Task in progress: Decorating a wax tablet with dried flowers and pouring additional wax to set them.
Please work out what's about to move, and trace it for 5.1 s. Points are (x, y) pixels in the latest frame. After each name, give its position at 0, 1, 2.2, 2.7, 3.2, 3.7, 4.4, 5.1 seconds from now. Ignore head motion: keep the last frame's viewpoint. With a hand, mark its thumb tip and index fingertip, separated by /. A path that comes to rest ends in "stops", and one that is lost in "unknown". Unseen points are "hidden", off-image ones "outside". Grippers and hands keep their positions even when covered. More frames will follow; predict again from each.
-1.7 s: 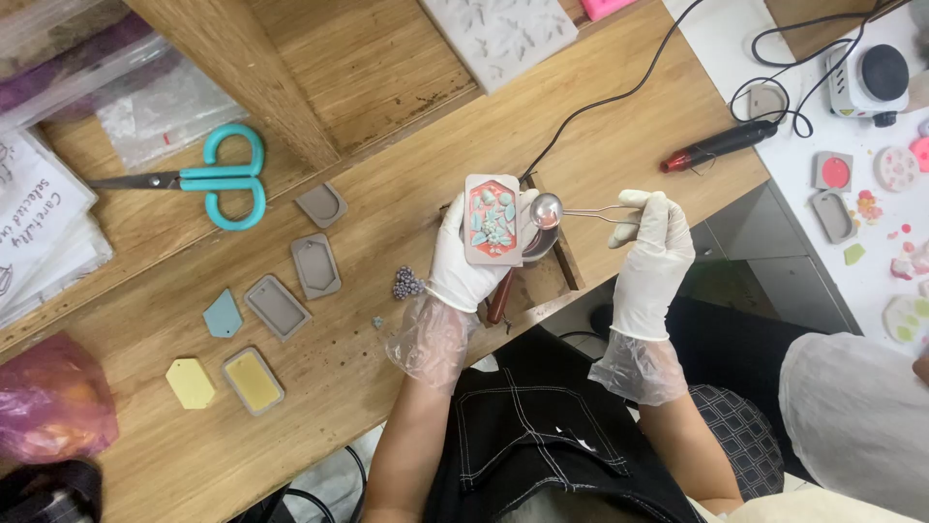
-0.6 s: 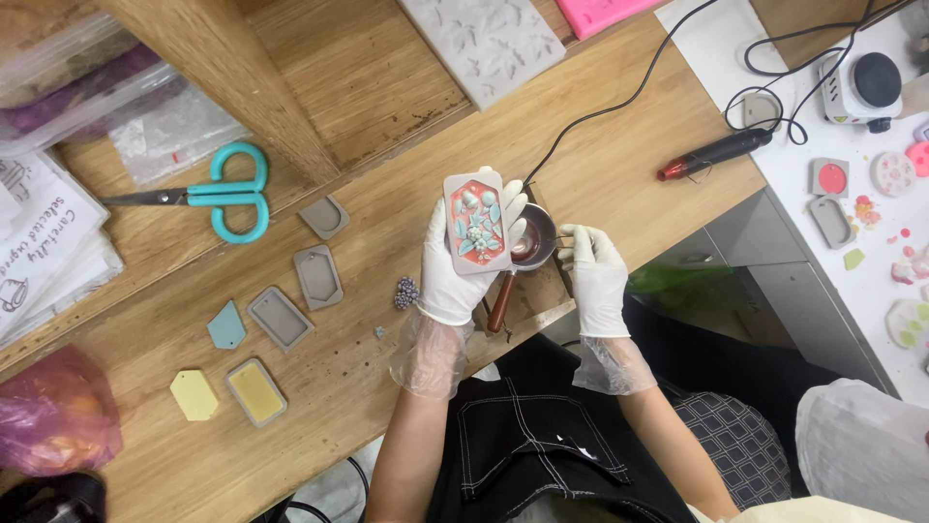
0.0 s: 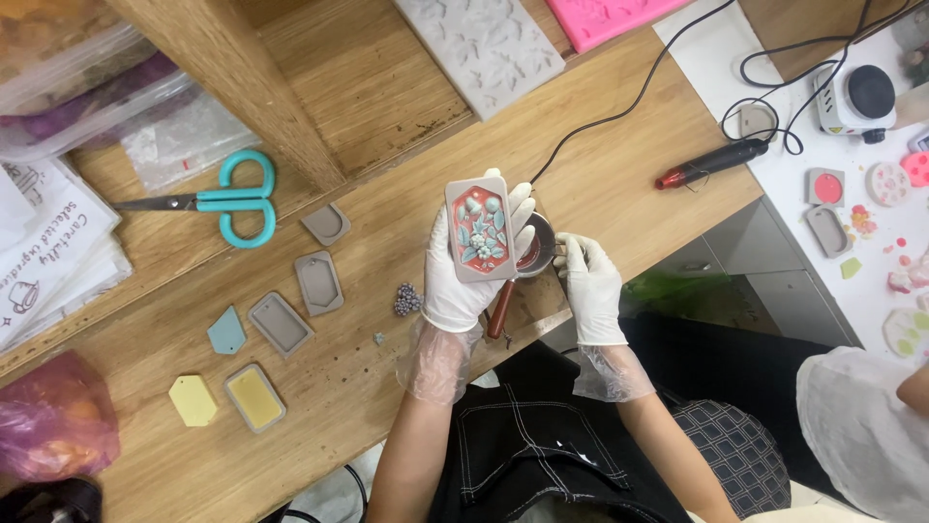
left hand: (442, 205)/(493, 177) (449, 204)/(501, 177) (429, 203)/(476, 170) (432, 202)/(474, 174) (429, 202)/(473, 174) (428, 202)/(474, 175) (438, 204)/(485, 181) (454, 208)/(501, 189)

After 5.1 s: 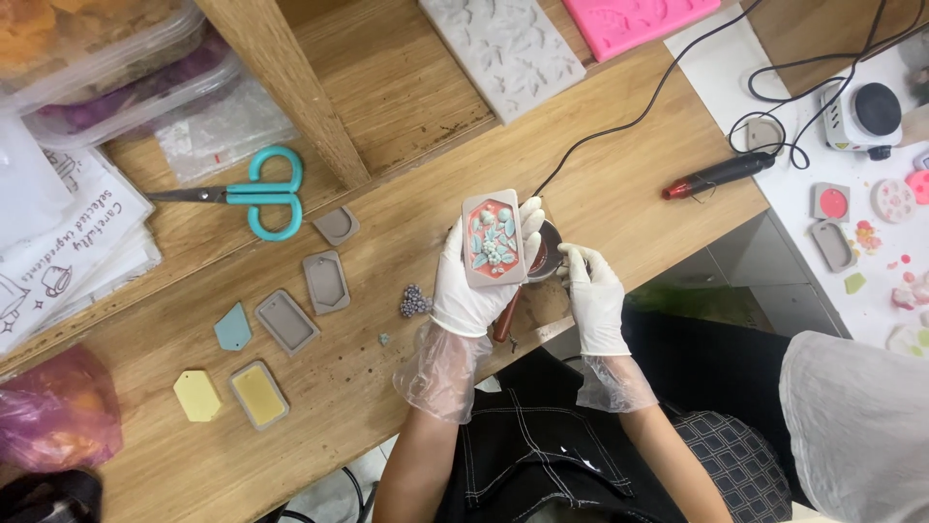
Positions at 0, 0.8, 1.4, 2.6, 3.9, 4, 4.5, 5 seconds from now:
grey silicone mold with pink floral wax tablet: (493, 238) (478, 240) (439, 254) (438, 264) (463, 288) (466, 285) (454, 275) (441, 272)
metal spoon with wire handle: (553, 260) (541, 253) (543, 243) (542, 250) (562, 247) (564, 246) (559, 246) (557, 251)
left hand: (463, 215)/(510, 197) (436, 214)/(493, 196) (399, 235)/(441, 212) (396, 249)/(436, 222) (421, 260)/(473, 232) (434, 267)/(479, 236) (432, 255)/(482, 233) (413, 252)/(447, 230)
right hand: (570, 254)/(561, 246) (545, 246)/(545, 236) (562, 232)/(550, 231) (562, 233)/(549, 236) (600, 226)/(584, 232) (603, 224)/(586, 230) (602, 224)/(583, 231) (597, 230)/(579, 237)

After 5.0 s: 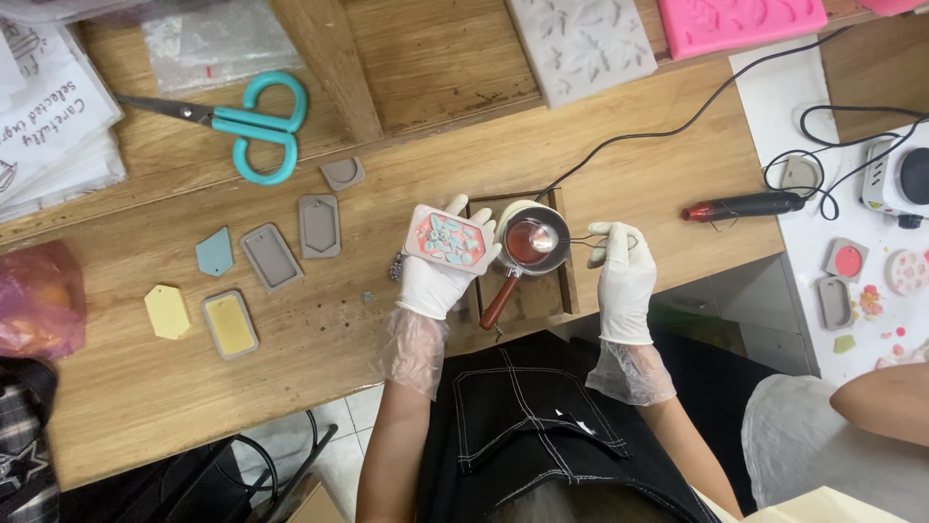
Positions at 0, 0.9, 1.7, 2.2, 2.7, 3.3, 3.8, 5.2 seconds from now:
grey silicone mold with pink floral wax tablet: (449, 240) (483, 234) (486, 232) (486, 231) (487, 230) (485, 227) (482, 227) (468, 226)
metal spoon with wire handle: (570, 240) (544, 223) (539, 220) (537, 220) (535, 221) (533, 223) (534, 222) (584, 224)
left hand: (425, 214)/(463, 198) (453, 210)/(478, 205) (472, 213)/(495, 211) (460, 206)/(499, 190) (447, 203)/(504, 188) (454, 203)/(504, 184) (445, 198)/(501, 182) (434, 204)/(479, 185)
right hand: (616, 226)/(596, 230) (588, 209)/(567, 209) (575, 214)/(558, 213) (569, 217)/(557, 220) (566, 222)/(552, 222) (560, 230)/(550, 231) (563, 225)/(552, 228) (633, 215)/(614, 217)

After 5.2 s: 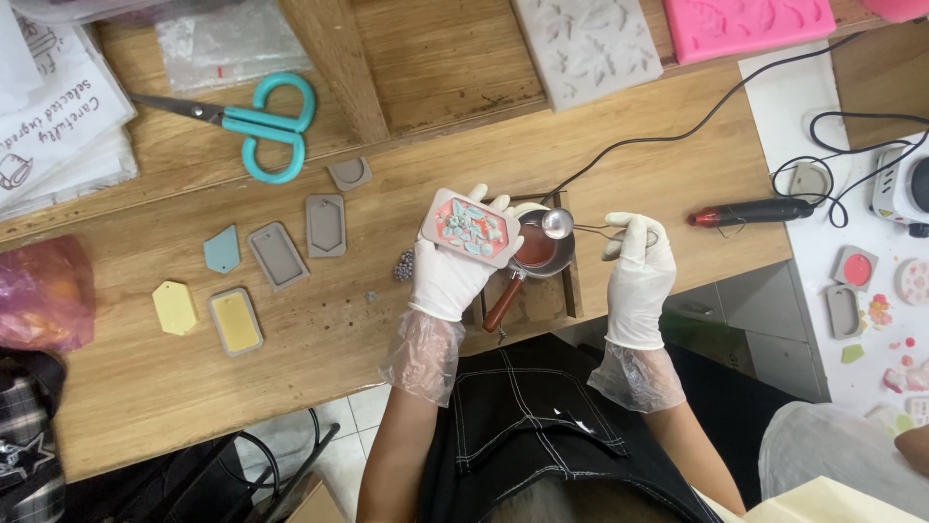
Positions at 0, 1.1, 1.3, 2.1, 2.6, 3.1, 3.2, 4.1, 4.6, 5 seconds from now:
grey silicone mold with pink floral wax tablet: (470, 228) (476, 228) (475, 229) (449, 234) (448, 235) (472, 239) (478, 237) (486, 229) stops
metal spoon with wire handle: (586, 228) (572, 232) (565, 235) (553, 239) (570, 234) (571, 228) (563, 232) (553, 232) (551, 233) (559, 230)
left hand: (436, 206)/(482, 188) (445, 206)/(489, 188) (444, 208)/(489, 189) (418, 215)/(461, 192) (411, 216)/(465, 192) (435, 205)/(487, 194) stops
right hand: (636, 220)/(616, 221) (610, 220)/(591, 224) (593, 223)/(579, 225) (575, 225)/(563, 228) (612, 220)/(594, 224) (627, 213)/(603, 218) (617, 215)/(593, 219) (594, 228)/(576, 229) (590, 231)/(573, 232) (609, 228)/(589, 227)

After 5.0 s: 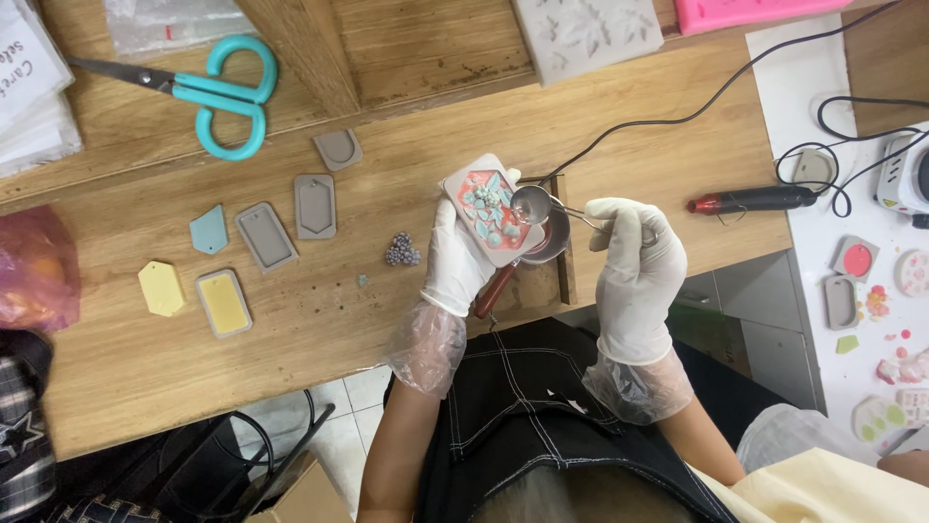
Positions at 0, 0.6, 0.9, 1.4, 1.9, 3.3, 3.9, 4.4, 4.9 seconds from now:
grey silicone mold with pink floral wax tablet: (492, 209) (483, 204) (475, 206) (469, 217) (484, 213) (496, 214) (486, 204) (477, 205) (463, 207)
metal spoon with wire handle: (569, 212) (600, 202) (567, 217) (559, 226) (580, 208) (562, 218) (601, 204) (567, 227) (559, 227)
left hand: (443, 184)/(495, 169) (436, 184)/(499, 166) (430, 184)/(488, 164) (432, 197)/(476, 183) (448, 195)/(497, 186) (459, 190)/(505, 183) (445, 192)/(491, 175) (436, 189)/(485, 172) (425, 194)/(472, 177)
right hand: (622, 211)/(601, 209) (665, 190)/(638, 193) (602, 206)/(583, 209) (581, 213)/(566, 215) (640, 193)/(614, 197) (604, 216)/(587, 216) (664, 194)/(639, 196) (588, 216)/(575, 218) (589, 212)/(572, 216)

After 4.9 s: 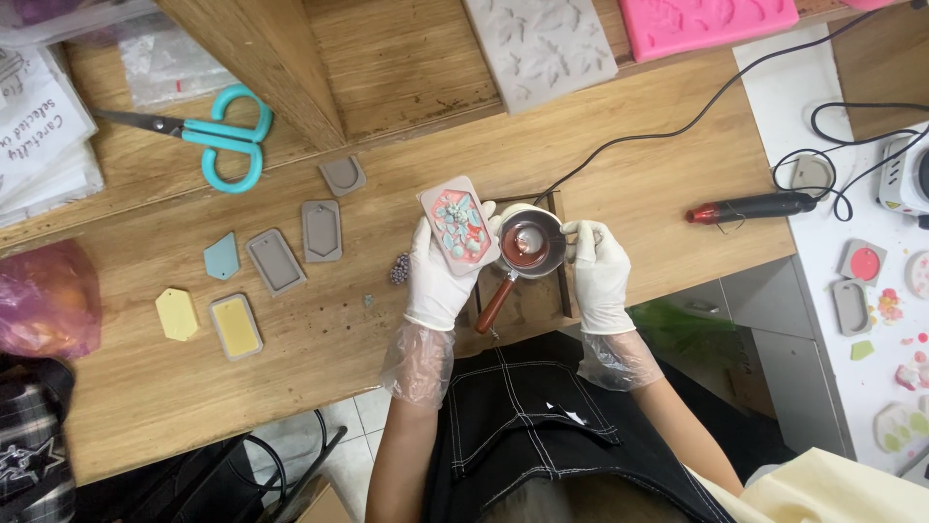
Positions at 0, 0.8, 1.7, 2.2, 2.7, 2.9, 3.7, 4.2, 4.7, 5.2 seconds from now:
grey silicone mold with pink floral wax tablet: (459, 225) (477, 218) (474, 218) (475, 218) (467, 213) (468, 214) (456, 216) (477, 227) (498, 230) (499, 229)
metal spoon with wire handle: (553, 241) (532, 223) (510, 223) (542, 219) (561, 233) (555, 237) (556, 232) (572, 215) (529, 221) (521, 225)
left hand: (421, 214)/(467, 197) (442, 213)/(481, 192) (439, 212)/(481, 190) (439, 210)/(479, 189) (432, 209)/(473, 183) (436, 211)/(476, 184) (420, 211)/(461, 186) (441, 214)/(484, 199) (460, 215)/(502, 205) (462, 214)/(512, 204)
right hand: (582, 225)/(566, 229) (565, 214)/(549, 216) (535, 219)/(527, 221) (595, 198)/(571, 205) (598, 216)/(581, 221) (579, 222)/(565, 226) (591, 216)/(573, 222) (633, 198)/(607, 204) (568, 214)/(551, 218) (555, 224)/(539, 226)

